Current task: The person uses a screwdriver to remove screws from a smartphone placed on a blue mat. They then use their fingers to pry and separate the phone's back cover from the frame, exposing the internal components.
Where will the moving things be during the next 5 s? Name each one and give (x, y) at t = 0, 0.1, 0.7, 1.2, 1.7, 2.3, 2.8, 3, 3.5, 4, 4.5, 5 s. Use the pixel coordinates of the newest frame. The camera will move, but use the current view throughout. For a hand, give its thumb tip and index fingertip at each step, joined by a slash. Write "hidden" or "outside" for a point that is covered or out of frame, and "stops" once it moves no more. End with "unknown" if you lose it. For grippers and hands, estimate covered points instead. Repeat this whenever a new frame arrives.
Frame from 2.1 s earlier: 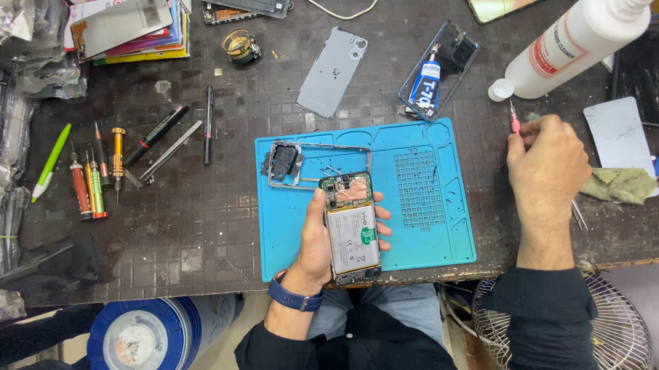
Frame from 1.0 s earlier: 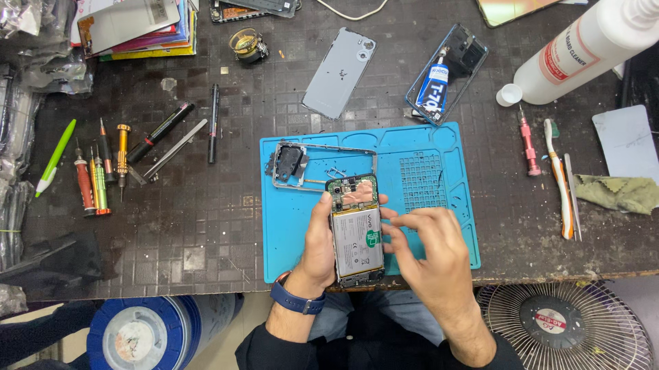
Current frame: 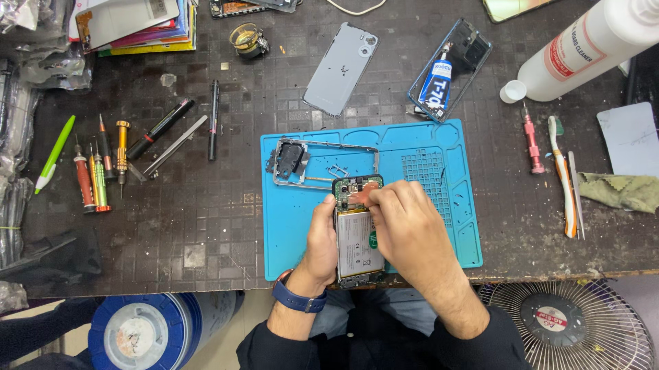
left hand: (329, 197)/(369, 194) (328, 197)/(369, 195) (317, 193)/(377, 191) (317, 194)/(367, 184) (318, 194)/(369, 185) (320, 192)/(377, 188) (319, 195)/(374, 191) (319, 193)/(376, 193) (363, 218)/(371, 187) (375, 231)/(373, 186) (372, 254)/(377, 190) (372, 252)/(376, 186)
right hand: (371, 207)/(374, 199) (372, 205)/(372, 194) (377, 227)/(396, 206) (370, 233)/(386, 213) (378, 229)/(387, 213) (375, 237)/(390, 231) (381, 233)/(385, 227) (387, 233)/(386, 226) (368, 247)/(371, 240) (378, 226)/(386, 212) (387, 221)/(397, 224) (389, 220)/(397, 217)

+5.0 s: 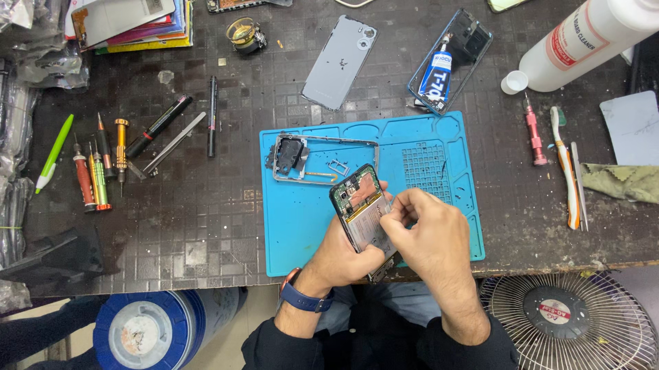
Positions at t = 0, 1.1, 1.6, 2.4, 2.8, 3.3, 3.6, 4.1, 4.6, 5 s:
left hand: (374, 247)/(377, 181) (387, 229)/(373, 183) (375, 227)/(372, 183) (379, 230)/(377, 185) (378, 227)/(374, 183) (377, 226)/(374, 184) (378, 227)/(373, 185) (377, 227)/(374, 184) (356, 217)/(388, 200) (356, 232)/(388, 200)
right hand: (391, 215)/(398, 212) (384, 236)/(392, 219) (387, 234)/(394, 218) (390, 230)/(402, 231) (392, 229)/(401, 225) (386, 232)/(396, 228) (390, 228)/(400, 229) (395, 225)/(399, 221) (400, 220)/(399, 217) (389, 226)/(397, 226)

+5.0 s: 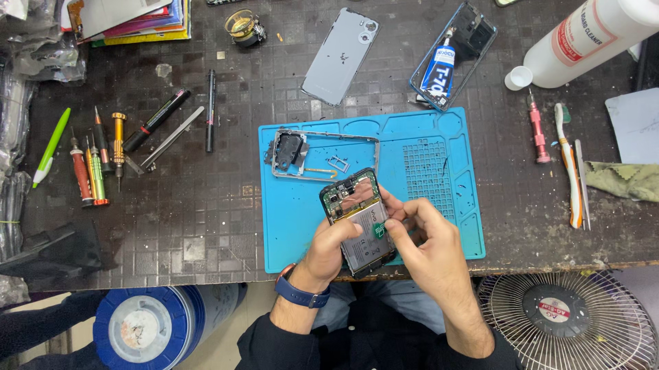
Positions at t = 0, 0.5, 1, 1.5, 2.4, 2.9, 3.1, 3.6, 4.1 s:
opened smartphone with exposed battery: (361, 223) (363, 223) (364, 223) (364, 223) (353, 225) (329, 218) (330, 216) stops
left hand: (355, 229)/(388, 197) (351, 239)/(383, 191) (352, 240)/(381, 187) (331, 203)/(378, 187) (292, 197)/(369, 191) (263, 227)/(325, 186) (267, 240)/(321, 182) (276, 238)/(326, 183) (269, 235)/(319, 182)
right hand: (389, 223)/(397, 223) (390, 221)/(400, 214) (375, 240)/(404, 226) (391, 230)/(398, 226) (387, 226)/(392, 230) (353, 267)/(366, 246) (358, 260)/(365, 243) (358, 253)/(363, 242) (357, 247)/(363, 241)

